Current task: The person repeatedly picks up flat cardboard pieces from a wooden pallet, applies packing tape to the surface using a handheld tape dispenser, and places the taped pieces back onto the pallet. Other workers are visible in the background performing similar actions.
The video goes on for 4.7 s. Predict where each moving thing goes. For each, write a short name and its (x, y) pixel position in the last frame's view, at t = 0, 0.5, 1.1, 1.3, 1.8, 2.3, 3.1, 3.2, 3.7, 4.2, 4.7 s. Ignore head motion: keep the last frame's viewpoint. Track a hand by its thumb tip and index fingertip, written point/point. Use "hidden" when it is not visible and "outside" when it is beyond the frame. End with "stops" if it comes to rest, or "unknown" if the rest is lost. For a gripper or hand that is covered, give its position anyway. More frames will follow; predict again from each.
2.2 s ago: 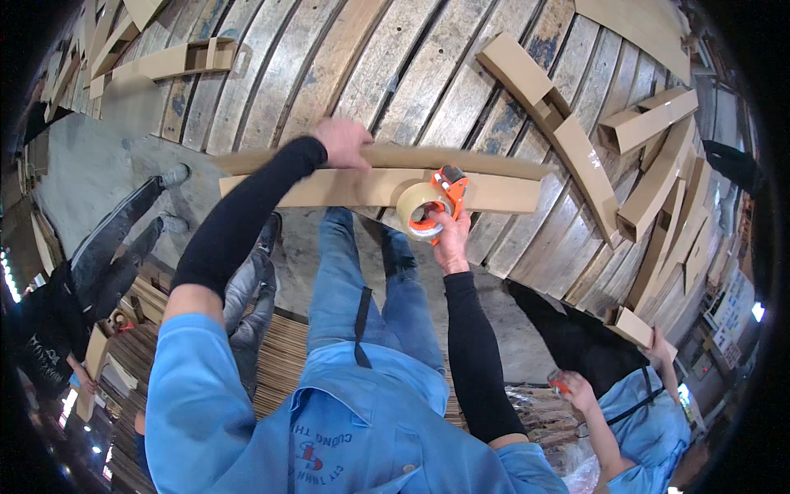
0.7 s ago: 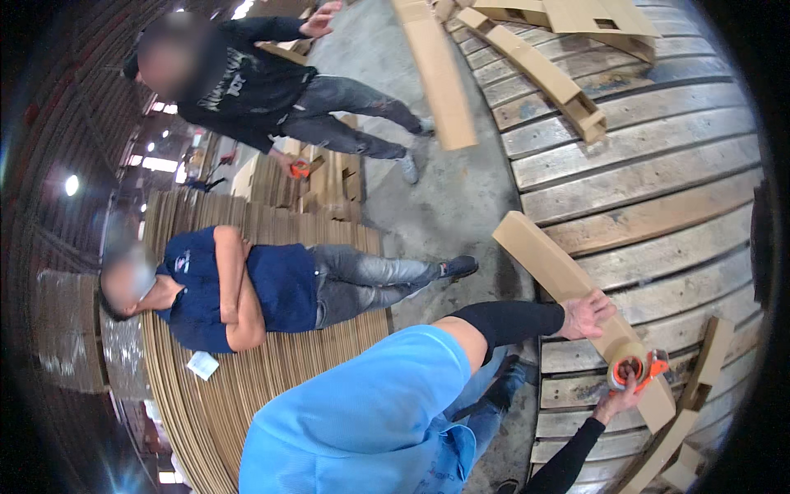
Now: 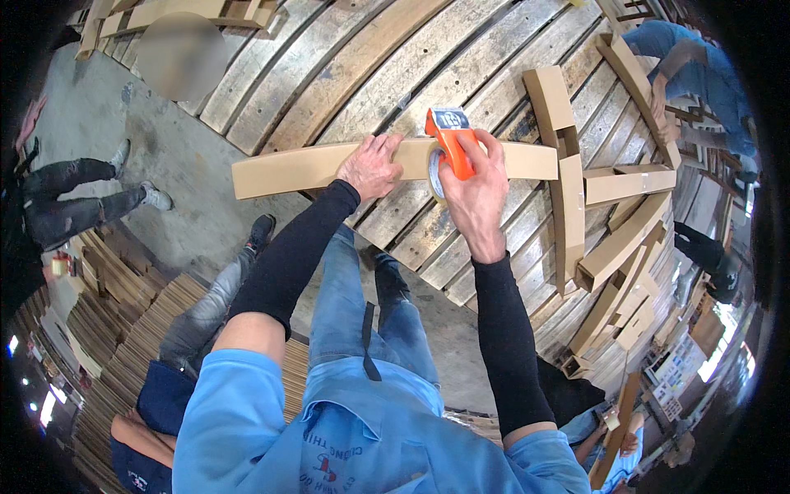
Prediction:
orange tape dispenser: (449, 148) (433, 190) (438, 202) (438, 194) (427, 143) (428, 172) (472, 267) (480, 285) (501, 244) (492, 287) (501, 314)
folded cardboard sleeve: (395, 162) (408, 161) (428, 164) (436, 160) (429, 142) (430, 140) (444, 131) (443, 132) (445, 199) (432, 186) (444, 171)
die-cut cardboard piece: hidden hidden hidden hidden hidden hidden hidden hidden (592, 147) (592, 147) (621, 150)
left hand: (393, 184)/(388, 174) (391, 186)/(392, 172) (406, 175)/(426, 137) (403, 168)/(430, 131) (398, 155)/(400, 122) (404, 157)/(400, 131) (423, 146)/(418, 115) (421, 146)/(415, 109) (425, 212)/(417, 190) (423, 190)/(424, 166) (525, 145)/(532, 134)
right hand: (446, 159)/(460, 135) (428, 212)/(435, 194) (430, 225)/(439, 199) (431, 224)/(438, 195) (422, 172)/(429, 148) (426, 196)/(429, 182) (476, 269)/(476, 254) (485, 288)/(488, 271) (507, 257)/(515, 228) (497, 297)/(505, 273) (504, 321)/(512, 307)

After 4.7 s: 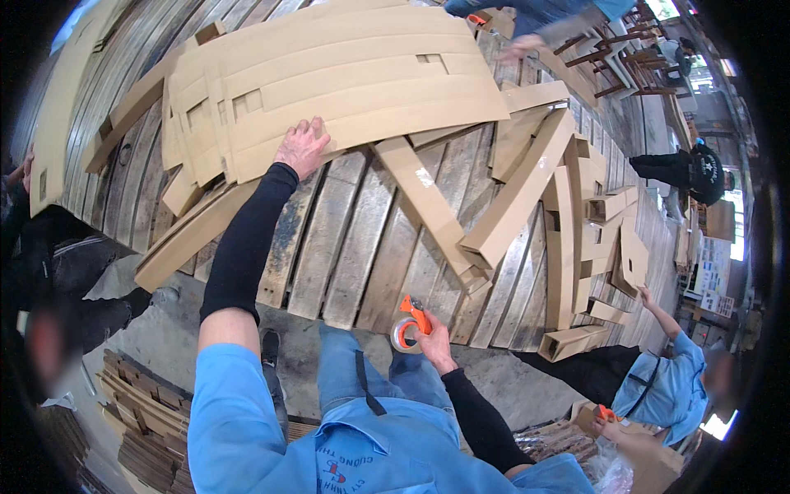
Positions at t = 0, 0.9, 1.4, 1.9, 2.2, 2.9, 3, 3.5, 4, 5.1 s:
orange tape dispenser: (411, 325) (552, 271) (479, 323) (430, 388) (422, 372) (409, 331) (412, 332) (412, 341) (469, 297) (479, 328)
die-cut cardboard piece: (352, 86) (355, 396) (333, 371) (378, 343) (397, 316) (401, 302) (397, 298) (408, 328) (439, 324) (470, 308)
left hand: (317, 153)/(320, 140) (316, 437)/(314, 433) (322, 389)/(322, 383) (340, 387)/(341, 381) (347, 350)/(336, 342) (354, 264)/(336, 239) (357, 255)/(338, 229) (355, 334)/(356, 318) (409, 319)/(412, 314) (435, 304)/(433, 290)
right hand: (415, 330)/(424, 312) (548, 276)/(540, 260) (469, 326)/(456, 308) (434, 389)/(428, 371) (431, 370)/(425, 352) (421, 332)/(409, 313) (421, 332)/(410, 313) (423, 340)/(410, 324) (473, 299)/(473, 284) (480, 332)/(478, 325)

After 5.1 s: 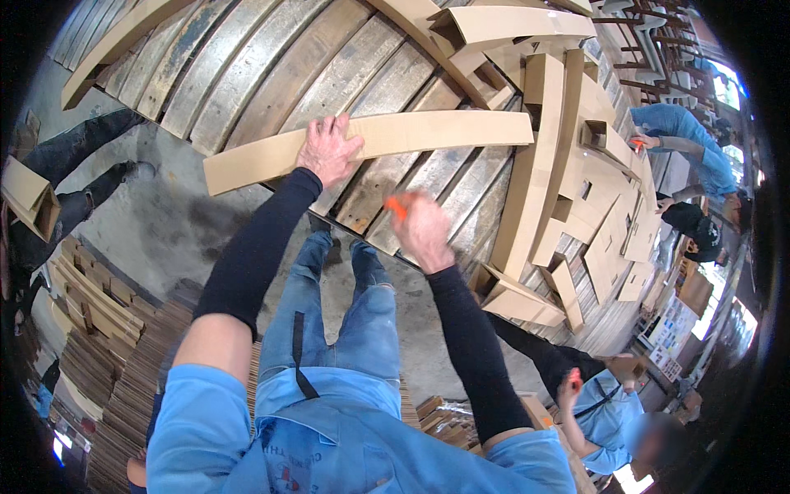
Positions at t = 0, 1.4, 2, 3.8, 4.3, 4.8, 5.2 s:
orange tape dispenser: (397, 210) (415, 179) (407, 176) (478, 363) (542, 335) (564, 320) (529, 348)
die-cut cardboard piece: (370, 136) (377, 148) (369, 147) (507, 304) (487, 272) (365, 47) (350, 15)
folded cardboard sleeve: (565, 161) (565, 161) (565, 161) (565, 161) (565, 161) (565, 161) (549, 155)
left hand: (351, 164)/(351, 144) (378, 170)/(394, 142) (369, 181)/(363, 159) (474, 316)/(490, 300) (430, 331)/(446, 308) (382, 227)/(380, 205) (520, 280)/(523, 264)
right hand: (397, 216)/(398, 207) (412, 204)/(415, 178) (406, 200)/(406, 179) (482, 372)/(491, 350) (541, 344)/(553, 327) (563, 330)/(568, 314) (535, 353)/(528, 343)

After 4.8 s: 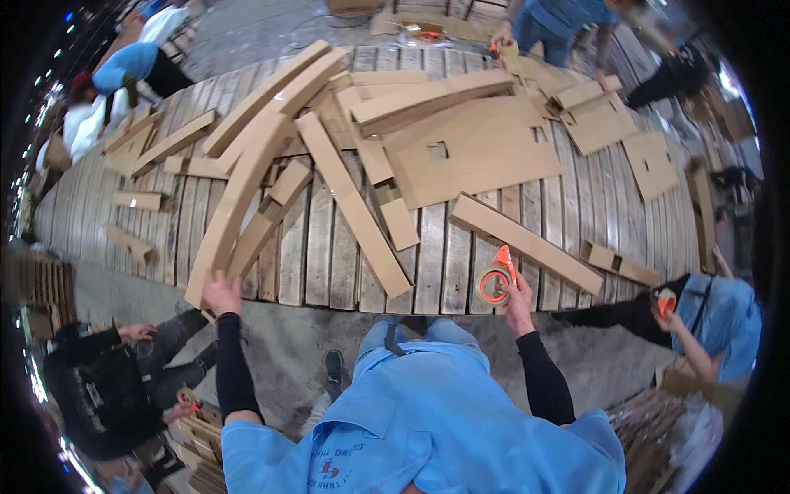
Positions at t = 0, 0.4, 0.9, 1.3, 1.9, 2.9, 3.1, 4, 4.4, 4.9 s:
orange tape dispenser: (499, 278) (491, 330) (513, 297) (494, 260) (570, 203) (539, 273) (541, 265) (474, 250) (466, 244) (480, 248)
die-cut cardboard piece: (237, 204) (219, 196) (219, 196) (219, 196) (219, 196) (219, 196) (219, 196) hidden hidden hidden
die-cut cardboard piece: (475, 148) (475, 148) (475, 148) (480, 143) (495, 125) (452, 275) (444, 270) (443, 230) (446, 224) (448, 213)
folded cardboard sleeve: (354, 204) (348, 192) (296, 205) stops
folded cardboard sleeve: (377, 167) (375, 166) (329, 159) stops
left hand: (243, 282)/(230, 272) (438, 272)/(437, 257) (379, 222)/(363, 215) (416, 205)/(394, 201) (376, 212)/(381, 208) (393, 353)/(371, 335) (451, 330)/(449, 310) (436, 254)/(431, 248) (422, 222)/(395, 208) (448, 251)/(434, 233)
right hand: (503, 289)/(505, 268) (502, 331)/(491, 325) (508, 297)/(505, 285) (494, 259)/(486, 249) (571, 201)/(569, 192) (537, 273)/(534, 267) (538, 265)/(536, 260) (478, 253)/(470, 239) (468, 246)/(460, 233) (474, 243)/(469, 235)

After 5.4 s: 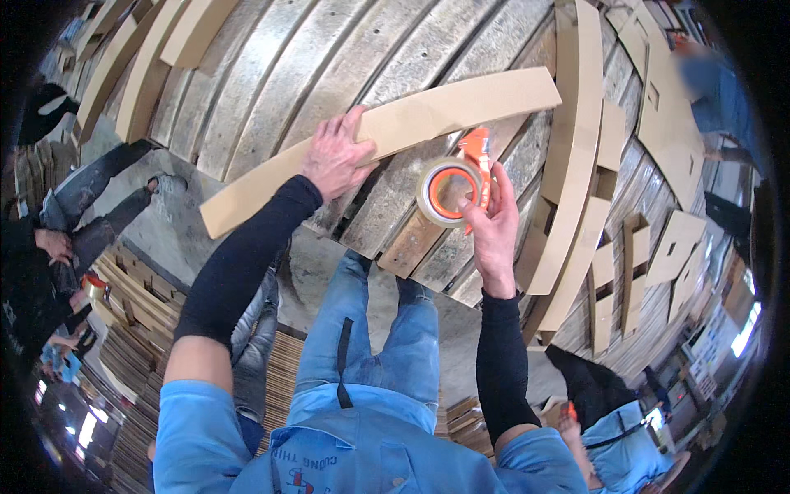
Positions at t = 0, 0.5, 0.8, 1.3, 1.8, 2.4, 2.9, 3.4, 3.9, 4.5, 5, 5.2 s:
orange tape dispenser: (457, 182) (435, 116) (366, 114) (415, 168) (427, 192) (439, 214) (459, 221) (449, 222) (547, 308) (546, 359) (607, 352) (637, 318)
die-cut cardboard piece: (377, 130) (364, 146) (352, 142) (357, 140) (400, 177) (408, 209) (402, 203) (408, 196) (336, 140) stops
folded cardboard sleeve: (570, 148) (570, 148) (570, 148) (570, 148) (570, 148) (570, 148) (570, 148) (570, 148) (570, 148) (618, 213) (654, 217) (654, 217)
folded cardboard sleeve: (586, 228) (586, 228) (586, 228) (586, 228) (586, 228) (586, 228) (586, 228) (586, 228) (586, 228) (595, 243) (646, 258) (646, 258)
left hand: (369, 171)/(365, 157) (377, 167)/(368, 159) (383, 159)/(366, 153) (380, 160)/(369, 141) (383, 198)/(387, 149) (414, 225)/(402, 205) (406, 192)/(392, 178) (430, 194)/(415, 171) (410, 143)/(399, 120) (531, 296)/(533, 274) (577, 302)/(585, 294) (585, 326)/(596, 320)
right hand: (462, 203)/(486, 164) (437, 134)/(443, 95) (370, 123)/(373, 102) (421, 182)/(416, 160) (432, 221)/(427, 195) (448, 244)/(438, 217) (463, 251)/(460, 227) (456, 239)/(457, 234) (554, 315)/(553, 291) (546, 366)/(544, 352) (610, 349)/(613, 338) (640, 315)/(639, 304)

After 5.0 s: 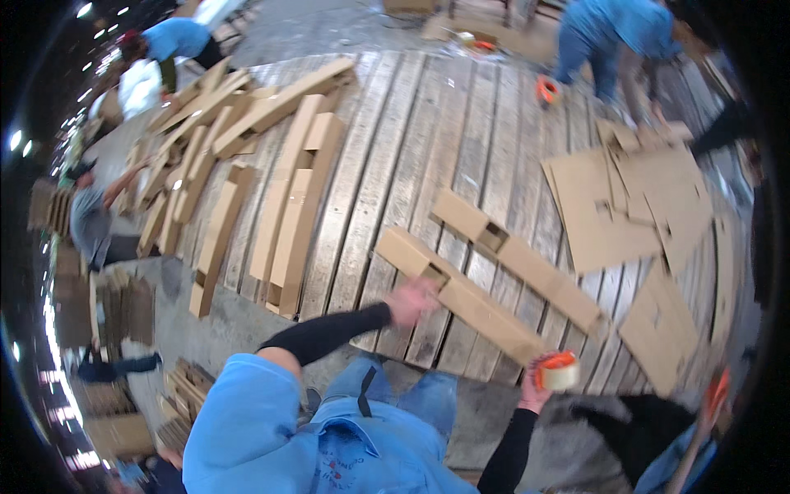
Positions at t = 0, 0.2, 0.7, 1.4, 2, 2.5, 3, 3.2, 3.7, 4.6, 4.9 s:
orange tape dispenser: (557, 372) (609, 311) (582, 267) (622, 300) (599, 361) (510, 405) (494, 411) (515, 433) (584, 404) (557, 361) (557, 362)
folded cardboard sleeve: (463, 296) (463, 296) (449, 290) (434, 275) (429, 272) (340, 268) stops
folded cardboard sleeve: (518, 259) (518, 259) (518, 259) (496, 262) (457, 237) (371, 245) (365, 251) stops
die-cut cardboard piece: (605, 210) (605, 210) (605, 210) (617, 226) (616, 281) (572, 338) (572, 330) (563, 326) (567, 319) (563, 344) (569, 352)
left hand: (423, 314)/(433, 304) (494, 348)/(510, 337) (469, 322)/(468, 291) (518, 290)/(529, 281) (531, 327)/(543, 306) (432, 308)/(429, 290) (531, 378)/(528, 349) (514, 388)/(516, 365) (501, 373)/(504, 365) (518, 343)/(506, 322) (527, 377)/(528, 358)
right hand: (560, 366)/(558, 349) (609, 304)/(605, 294) (584, 264)/(582, 267) (626, 294)/(618, 288) (600, 354)/(598, 344) (510, 398)/(512, 392) (499, 407)/(497, 400) (519, 429)/(517, 424) (585, 399)/(589, 392) (560, 363)/(563, 349) (560, 360)/(563, 349)

